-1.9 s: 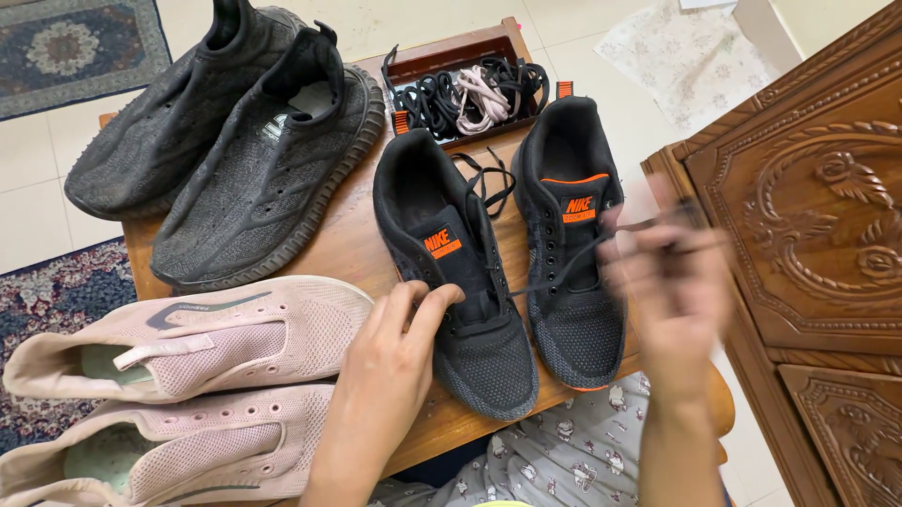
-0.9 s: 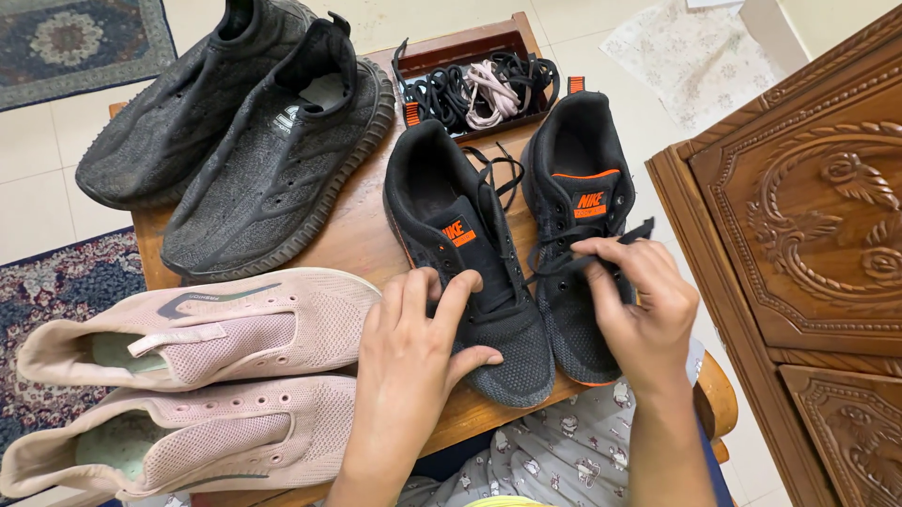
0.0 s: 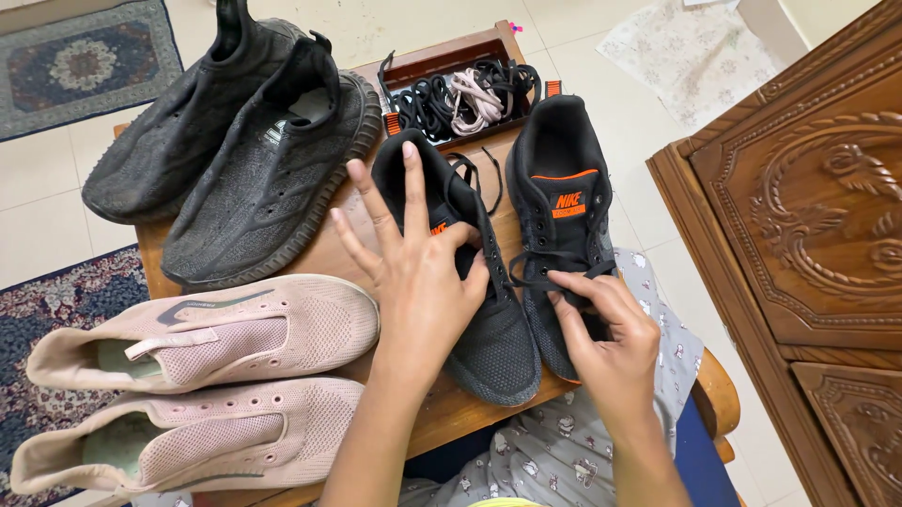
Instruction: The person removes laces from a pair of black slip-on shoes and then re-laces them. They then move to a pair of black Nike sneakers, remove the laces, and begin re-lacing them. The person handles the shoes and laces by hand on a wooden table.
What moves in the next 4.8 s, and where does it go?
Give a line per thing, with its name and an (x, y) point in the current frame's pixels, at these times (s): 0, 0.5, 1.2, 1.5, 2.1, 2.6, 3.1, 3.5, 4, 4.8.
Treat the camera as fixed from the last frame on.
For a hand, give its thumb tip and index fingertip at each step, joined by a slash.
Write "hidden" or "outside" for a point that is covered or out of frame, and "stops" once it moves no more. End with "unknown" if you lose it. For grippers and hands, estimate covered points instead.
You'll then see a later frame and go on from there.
black Nike sneaker with orange logo: (472, 275) (472, 275) (472, 275) (472, 275) (472, 275) (472, 275) (472, 275) (472, 275) (472, 275) (448, 266)
black shoelace: (513, 282) (487, 304) (489, 294) (459, 300) (449, 297) (474, 329) (466, 324) (498, 308) (502, 316) (469, 310)
left hand: (482, 261)/(470, 248) (416, 304)/(401, 305) (406, 292)/(392, 263) (344, 312)/(306, 277) (208, 327)/(129, 307) (432, 336)/(360, 286) (460, 348)/(378, 290) (502, 376)/(455, 312) (505, 377)/(436, 308) (453, 334)/(437, 309)
right hand: (557, 300)/(559, 274) (561, 304)/(556, 278) (588, 284)/(587, 252) (609, 256)/(633, 216) (547, 291)/(552, 265) (522, 354)/(509, 333) (540, 352)/(550, 294) (500, 374)/(495, 346) (519, 338)/(507, 314) (495, 324)/(474, 291)

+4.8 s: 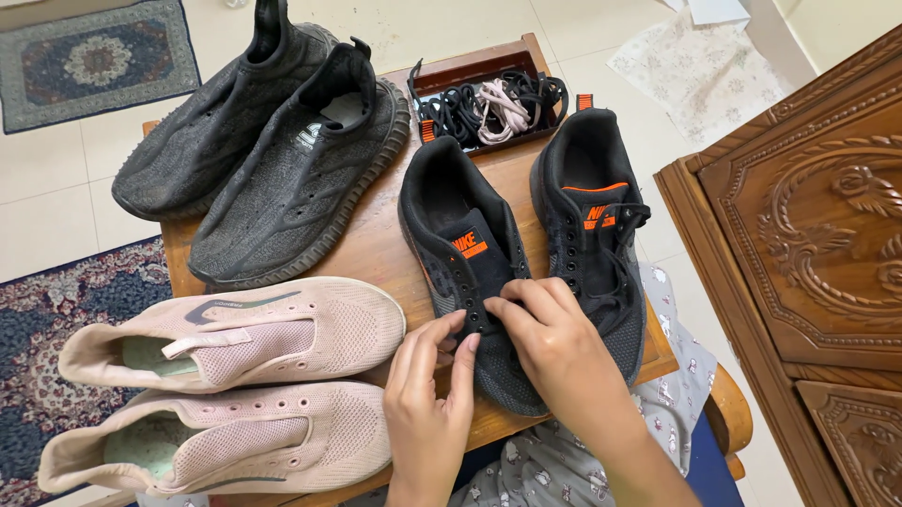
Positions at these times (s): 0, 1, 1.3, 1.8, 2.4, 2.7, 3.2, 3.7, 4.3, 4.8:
black Nike sneaker with orange logo: (474, 273) (469, 312) stops
black shoelace: (488, 318) (477, 363) (476, 361) (469, 368) (472, 363) (480, 362) (462, 361) (467, 362) (446, 363) (449, 363)
left hand: (471, 342)/(455, 316) (458, 386)/(439, 359) (461, 385)/(440, 358) (452, 377)/(442, 367) (406, 377)/(338, 355) (445, 371)/(427, 360) (206, 391)/(253, 384) (396, 364)/(307, 350) (366, 370)/(384, 378) (271, 384)/(300, 395)
right hand: (513, 333)/(494, 299) (489, 361)/(479, 345) (489, 362)/(484, 347) (489, 362)/(506, 328) (567, 341)/(568, 307) (548, 333)/(539, 303) (561, 331)/(557, 308) (549, 352)/(535, 316) (534, 355)/(534, 320) (555, 344)/(552, 331)

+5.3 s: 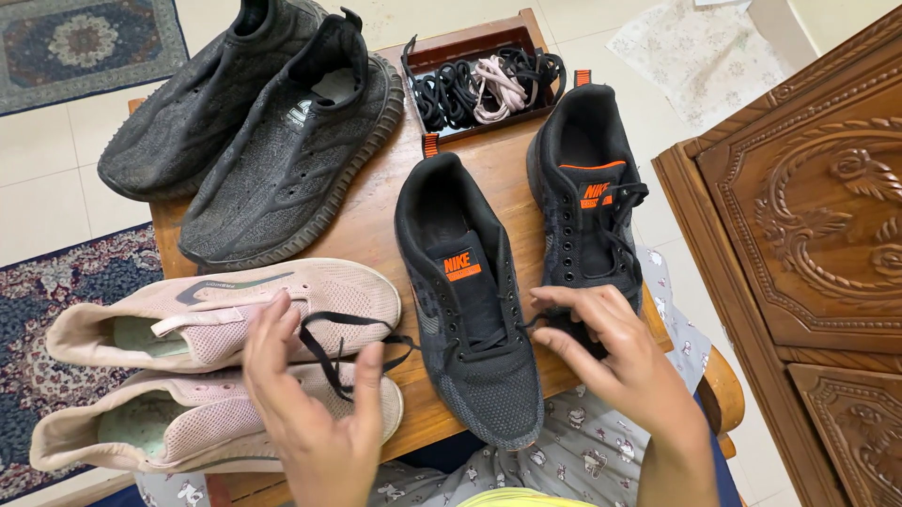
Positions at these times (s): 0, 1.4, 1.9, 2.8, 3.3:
black shoelace: (458, 348) (463, 353) (399, 338) (369, 328) (473, 345)
left hand: (370, 352)/(305, 322) (443, 367)/(443, 344) (424, 387)/(428, 345) (448, 338)/(425, 335) (446, 339)/(432, 334)
right hand: (545, 338)/(543, 296) (478, 354)/(480, 338) (505, 368)/(480, 343) (520, 339)/(515, 314) (527, 334)/(522, 321)

